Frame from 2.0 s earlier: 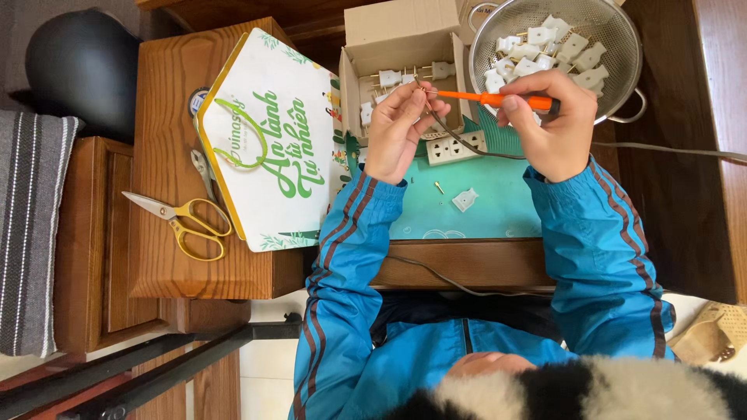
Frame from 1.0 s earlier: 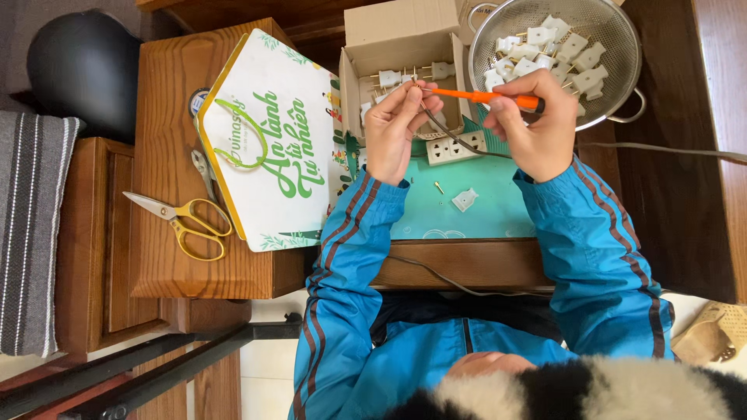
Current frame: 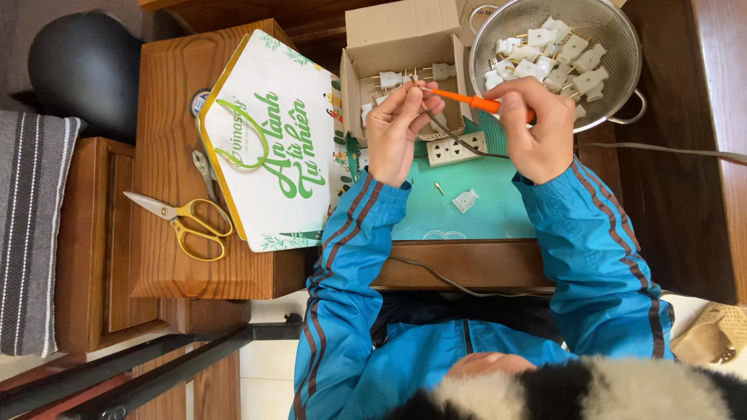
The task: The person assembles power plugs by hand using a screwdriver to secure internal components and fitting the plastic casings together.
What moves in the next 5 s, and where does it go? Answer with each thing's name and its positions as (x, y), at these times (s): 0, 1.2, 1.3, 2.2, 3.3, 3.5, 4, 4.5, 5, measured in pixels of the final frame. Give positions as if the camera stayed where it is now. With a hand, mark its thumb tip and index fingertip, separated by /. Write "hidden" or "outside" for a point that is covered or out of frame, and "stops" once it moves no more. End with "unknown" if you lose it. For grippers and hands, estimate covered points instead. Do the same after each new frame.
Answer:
orange screwdriver: (481, 103) (481, 99) (481, 99) (482, 97) (478, 100) (482, 89) (459, 125) (482, 97) (475, 102)
brown power cord: (481, 153) (482, 151) (482, 151) (482, 151) (482, 152) (479, 146) (457, 141) (480, 155) (479, 159)
brass plug pin: (419, 87) (417, 86) (416, 85) (418, 84) (416, 83) (404, 78) (388, 77) (407, 81) (415, 84)
left hand: (418, 95)/(425, 82) (416, 94)/(423, 81) (414, 93)/(422, 79) (416, 93)/(424, 79) (413, 90)/(422, 79) (402, 88)/(408, 78) (390, 87)/(396, 75) (405, 90)/(414, 79) (412, 92)/(421, 82)
right hand: (511, 93)/(488, 96) (497, 101)/(508, 84) (497, 101)/(502, 85) (500, 101)/(505, 85) (491, 104)/(497, 91) (501, 94)/(499, 88) (460, 132)/(452, 112) (489, 103)/(496, 90) (481, 110)/(484, 97)

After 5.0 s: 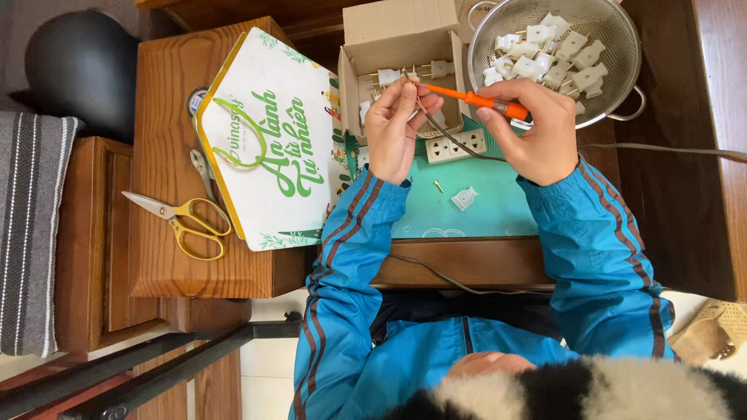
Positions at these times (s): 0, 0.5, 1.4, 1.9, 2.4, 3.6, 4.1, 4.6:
orange screwdriver: (474, 99) (486, 94) (492, 94) (492, 94) (490, 93) (490, 93) (490, 93) (469, 76)
brown power cord: (479, 156) (481, 155) (482, 158) (482, 158) (482, 159) (483, 158) (484, 159) (477, 140)
brass plug pin: (413, 81) (420, 84) (422, 83) (425, 85) (425, 84) (425, 84) (424, 84) (398, 75)
left hand: (411, 89)/(419, 79) (419, 95)/(423, 78) (419, 94)/(426, 78) (424, 96)/(429, 81) (422, 95)/(427, 79) (423, 94)/(427, 79) (423, 96)/(426, 79) (397, 85)/(401, 75)
right hand: (480, 107)/(483, 94) (501, 100)/(515, 89) (500, 90)/(507, 89) (511, 83)/(518, 94) (500, 92)/(513, 88) (510, 85)/(512, 98) (501, 87)/(505, 94) (485, 106)/(466, 99)

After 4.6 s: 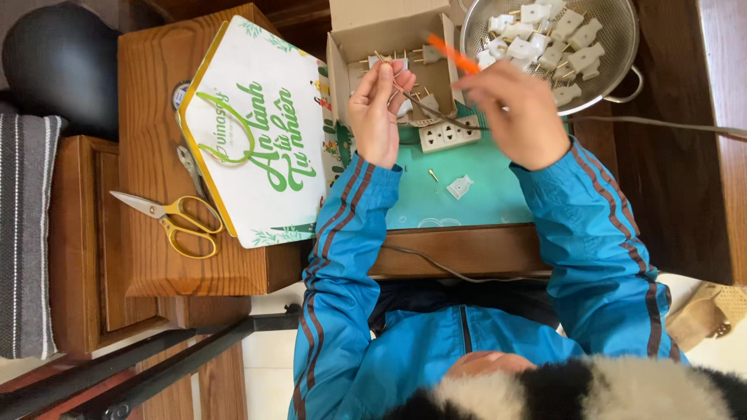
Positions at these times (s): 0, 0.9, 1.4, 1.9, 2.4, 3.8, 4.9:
orange screwdriver: (460, 61) (470, 88) (514, 83) (525, 77) (512, 97) (499, 88) (500, 90)
brown power cord: (469, 127) (479, 132) (500, 141) stops
brass plug pin: (386, 61) (385, 70) (407, 145) (420, 189) hidden (424, 190) (424, 190)
brass plug pin: (433, 176) (433, 176) (433, 176) (433, 176) (432, 176) (419, 96) (441, 100)
left hand: (386, 72)/(390, 61) (383, 75)/(378, 66) (427, 156)/(423, 150) (421, 193)/(416, 191) (440, 178)/(428, 175) (417, 91)/(421, 75) (420, 95)/(425, 80)
right hand: (477, 92)/(457, 85) (479, 117)/(472, 106) (492, 80)/(495, 64) (506, 75)/(509, 72) (483, 100)/(489, 87) (516, 86)/(527, 79) (514, 86)/(518, 81)

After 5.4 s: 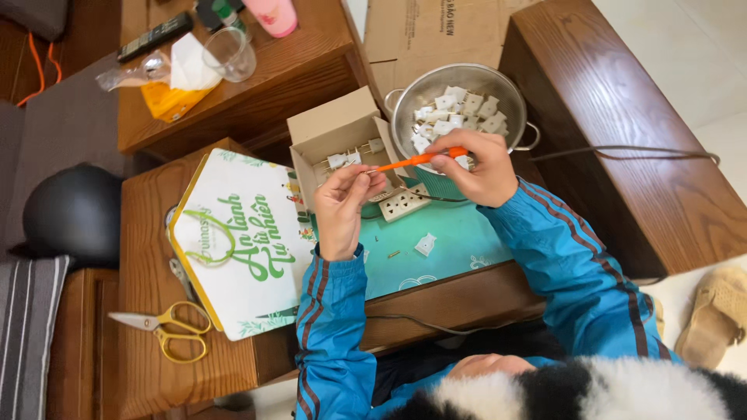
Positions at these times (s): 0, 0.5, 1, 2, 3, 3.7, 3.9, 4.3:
orange screwdriver: (420, 160) (419, 156) (412, 160) (420, 166) (418, 167) (418, 163) (413, 162) (424, 194)
brass plug pin: (368, 173) (365, 169) (361, 172) (365, 176) (363, 177) (362, 174) (360, 170) (340, 172)
left hand: (367, 175)/(368, 165) (360, 175)/(361, 165) (359, 173)/(360, 164) (366, 178)/(365, 169) (363, 180)/(361, 172) (365, 176)/(362, 169) (362, 173)/(360, 165) (341, 172)/(340, 165)
right hand: (430, 154)/(429, 150) (430, 154)/(428, 148) (421, 160)/(422, 153) (425, 166)/(426, 155) (421, 170)/(421, 157) (426, 163)/(425, 158) (419, 160)/(414, 154) (433, 198)/(434, 191)

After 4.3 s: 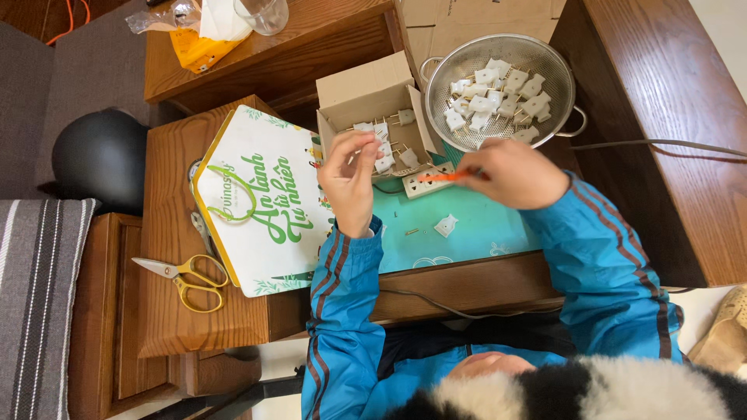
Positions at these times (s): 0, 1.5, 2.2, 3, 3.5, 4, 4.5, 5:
orange screwdriver: (453, 176) (450, 149) (441, 145) (442, 144) (447, 141) (448, 143) (446, 150) (442, 152)
brass plug pin: (376, 141) (383, 142) (394, 144) (394, 145) (397, 146) (398, 146) (398, 148) (392, 151)
left hand: (373, 142)/(373, 135) (380, 142)/(376, 131) (392, 152)/(390, 138) (391, 150)/(388, 137) (393, 151)/(391, 137) (394, 153)/(392, 140) (401, 152)/(395, 142) (396, 155)/(391, 142)
right hand: (462, 181)/(463, 175) (465, 157)/(461, 149) (455, 143)/(448, 136) (457, 143)/(451, 138) (460, 138)/(452, 137) (458, 139)/(450, 139) (453, 150)/(454, 147) (454, 152)/(449, 146)

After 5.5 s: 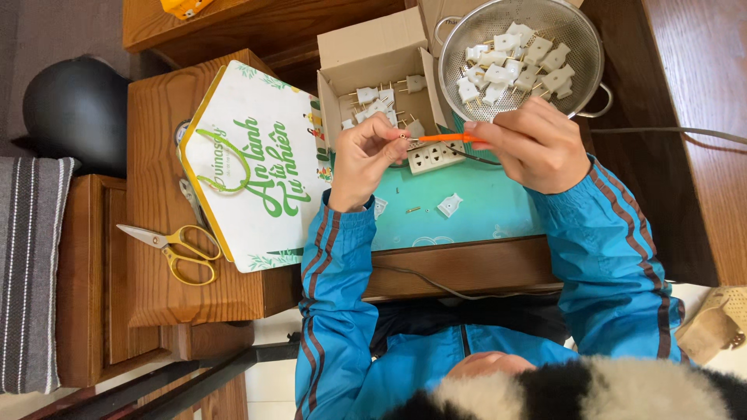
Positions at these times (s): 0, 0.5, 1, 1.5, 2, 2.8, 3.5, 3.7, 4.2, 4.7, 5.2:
orange screwdriver: (467, 138) (465, 132) (461, 161) (458, 171) (458, 169) (461, 161) stops
brass plug pin: (409, 139) (404, 131) (369, 114) (391, 164) (419, 162) (470, 103) (433, 126) (434, 126) (437, 127) (443, 131) (435, 129)
white plug casing half: (449, 205) (449, 205) (449, 205) (449, 205) (449, 205) (449, 175) (433, 120) (435, 121) stops
left hand: (410, 141)/(406, 139) (406, 133)/(402, 134) (367, 116)/(366, 110) (393, 168)/(388, 160) (417, 166)/(416, 160) (454, 188)/(456, 160) (435, 131)/(432, 105) (438, 135)/(430, 108) (446, 140)/(437, 112) (440, 135)/(441, 128) (434, 131)/(439, 125)
right hand: (472, 135)/(470, 128) (470, 132)/(468, 128) (462, 164)/(469, 159) (478, 163)/(477, 173) (433, 162)/(419, 158) (476, 105)/(475, 107) (441, 122)/(442, 121) (445, 121)/(445, 118) (446, 121)/(446, 121) (442, 128)/(450, 117) (442, 132)/(449, 123)

